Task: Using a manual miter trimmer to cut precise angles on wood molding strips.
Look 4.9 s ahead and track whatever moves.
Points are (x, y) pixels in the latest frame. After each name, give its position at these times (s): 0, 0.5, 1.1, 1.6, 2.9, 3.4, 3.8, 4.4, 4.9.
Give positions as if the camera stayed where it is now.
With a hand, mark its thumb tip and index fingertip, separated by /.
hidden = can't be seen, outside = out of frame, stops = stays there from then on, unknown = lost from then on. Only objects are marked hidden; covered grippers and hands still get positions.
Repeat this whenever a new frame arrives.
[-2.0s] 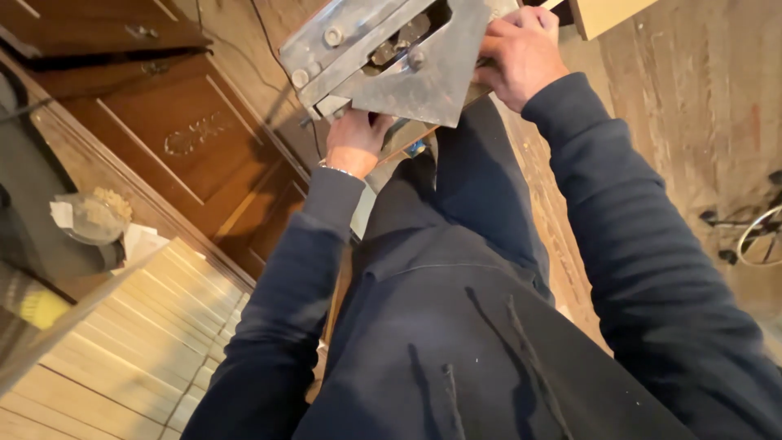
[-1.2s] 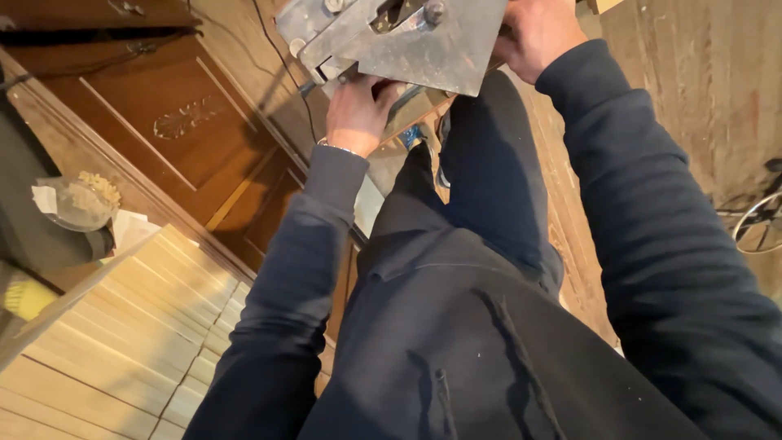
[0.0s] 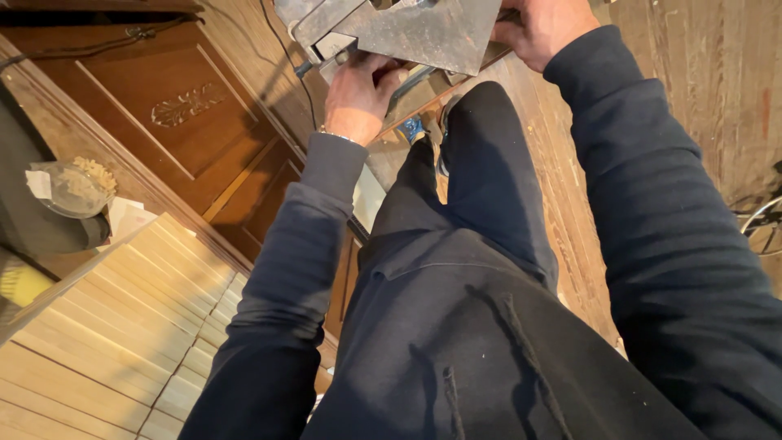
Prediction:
left hand: (400, 72)/(396, 61) (402, 70)/(393, 63) (404, 72)/(394, 65) (403, 69)/(392, 64) (400, 71)/(392, 63) (399, 76)/(391, 69) (402, 74)/(390, 64) (403, 77)/(395, 77) (406, 84)/(398, 81)
right hand: (495, 31)/(488, 15) (498, 22)/(494, 7) (501, 20)/(497, 14) (505, 21)/(498, 12) (512, 25)/(505, 21) (515, 34)/(510, 24) (496, 36)/(494, 20) (520, 24)/(516, 11) (504, 33)/outside

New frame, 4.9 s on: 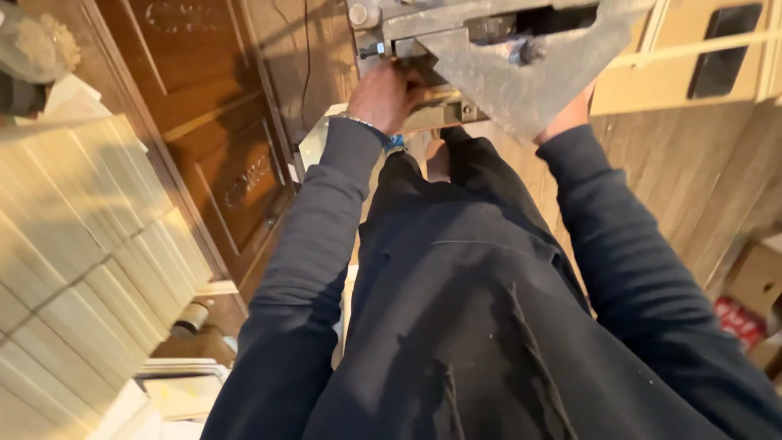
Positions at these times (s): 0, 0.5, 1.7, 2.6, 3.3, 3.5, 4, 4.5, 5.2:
long thin wood molding strip: (690, 49) (674, 50) (628, 85) (629, 76) (634, 70) (647, 63) (688, 26) (673, 36) hidden
left hand: (424, 88)/(416, 84) (424, 94)/(416, 89) (426, 75)/(427, 73) (446, 74)/(427, 65) (446, 75)/(429, 67) (442, 80)/(431, 71) (435, 78)/(422, 72) stops
right hand: (517, 79)/(547, 43) (508, 87)/(516, 60) (511, 97)/(521, 66) (519, 89)/(521, 72) (526, 86)/(536, 74) (516, 90)/(522, 57) (519, 77)/(528, 49) (523, 80)/(539, 46) (532, 81)/(538, 79)

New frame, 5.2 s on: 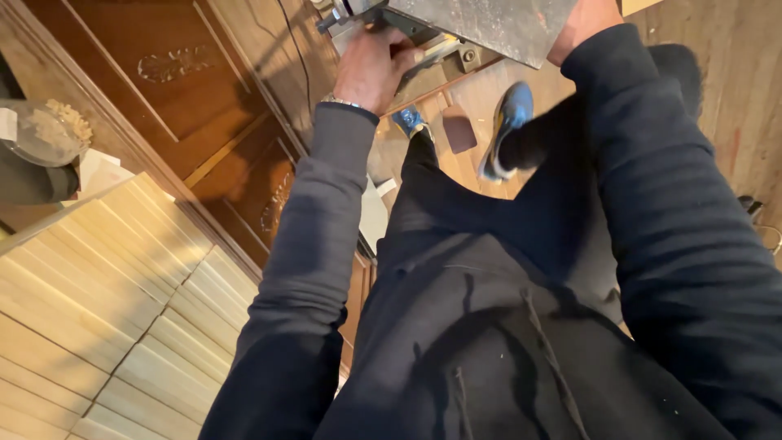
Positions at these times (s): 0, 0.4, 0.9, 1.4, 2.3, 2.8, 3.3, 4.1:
left hand: (421, 50)/(407, 46) (421, 52)/(408, 46) (421, 50)/(409, 44) (423, 52)/(411, 45) (424, 48)/(410, 35) (412, 40)/(395, 30) (378, 75)/(370, 68) (471, 117)/(492, 107)
right hand: (531, 22)/(539, 17) (533, 17)/(537, 10) (527, 20)/(524, 2) stops

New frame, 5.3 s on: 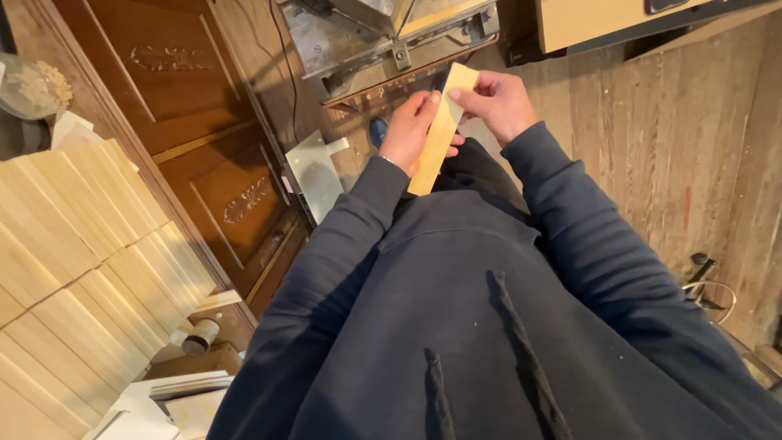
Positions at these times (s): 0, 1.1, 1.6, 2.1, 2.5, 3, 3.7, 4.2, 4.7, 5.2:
short wood molding piece: (441, 130) (448, 116) (449, 112) (467, 86) (486, 79) (489, 115) (502, 106) (520, 99) (509, 100) (503, 108)
short narrow wood strip: hidden hidden hidden hidden (554, 12) (579, 89) outside outside outside outside
left hand: (435, 94)/(449, 99) (450, 108)/(460, 104) (452, 104)/(462, 100) (474, 71)/(485, 67) (490, 71)/(501, 67) (496, 109)/(500, 111) (506, 111)/(505, 119) (523, 108)/(520, 116) (511, 112)/(510, 118) (506, 116)/(505, 125)
right hand: (457, 91)/(452, 90) (464, 76)/(458, 71) (465, 71)/(458, 66) (490, 33)/(483, 34) (529, 21)/(526, 22) (512, 94)/(504, 90) (715, 29)/(724, 24) outside outside outside

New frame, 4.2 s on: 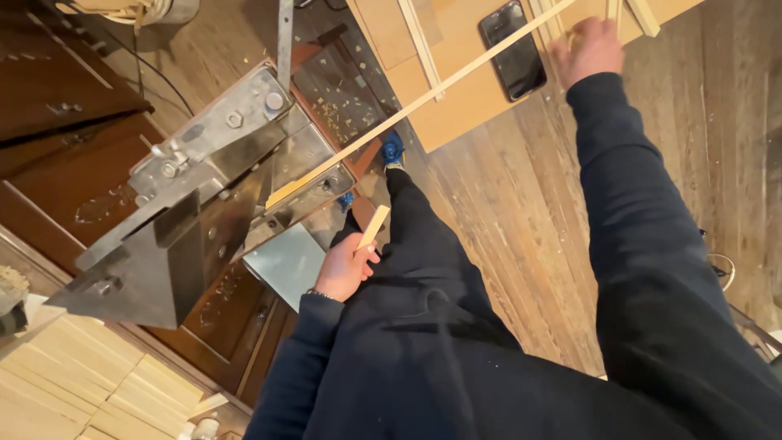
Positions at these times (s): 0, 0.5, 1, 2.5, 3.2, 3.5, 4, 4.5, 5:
long thin wood molding strip: (440, 88) (440, 88) (440, 88) (532, 40) (539, 43) (540, 46) (544, 30) (543, 22) (542, 19)
short wood molding piece: (368, 236) (362, 235) (360, 242) (304, 233) (308, 226) (321, 214) (317, 209) (326, 201) (334, 195)
short narrow wood strip: (612, 12) outside outside (152, 311) stops
left hand: (370, 246)/(375, 248) (364, 249)/(369, 249) (361, 252)/(367, 254) (298, 222)/(300, 210) (300, 209)/(303, 197) (318, 203)/(315, 193) (313, 201)/(306, 190) (322, 195)/(321, 188) (326, 188)/(316, 178)
right hand: (567, 47)/(589, 28) (617, 16)/outside (617, 22)/(632, 4) (339, 162)/(355, 148) (355, 160)/(377, 149) (354, 156)/(376, 152) (354, 154)/(354, 145) (355, 149)/(352, 143) (354, 147)/(353, 140)

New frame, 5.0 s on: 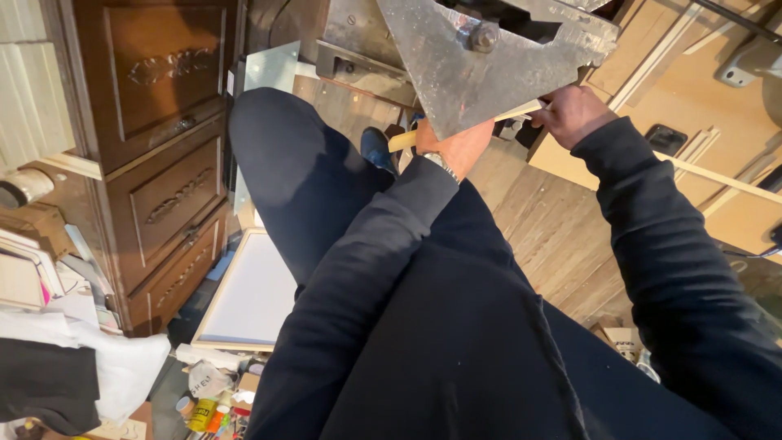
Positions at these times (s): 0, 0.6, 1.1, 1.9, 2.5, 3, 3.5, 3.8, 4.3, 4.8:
long thin wood molding strip: (678, 165) (679, 167) (682, 165) (687, 164) (691, 165) stops
short wood molding piece: (467, 125) (450, 131) (465, 121) stops
left hand: (471, 113)/(467, 94) (482, 111)/(478, 93) (470, 115)/(472, 114) (468, 116)/(470, 114) (469, 115)/(471, 107) (469, 116)/(470, 108) (471, 119)/(472, 109) (475, 120)/(475, 115) (472, 117)/(475, 114) (473, 108)/(468, 90)

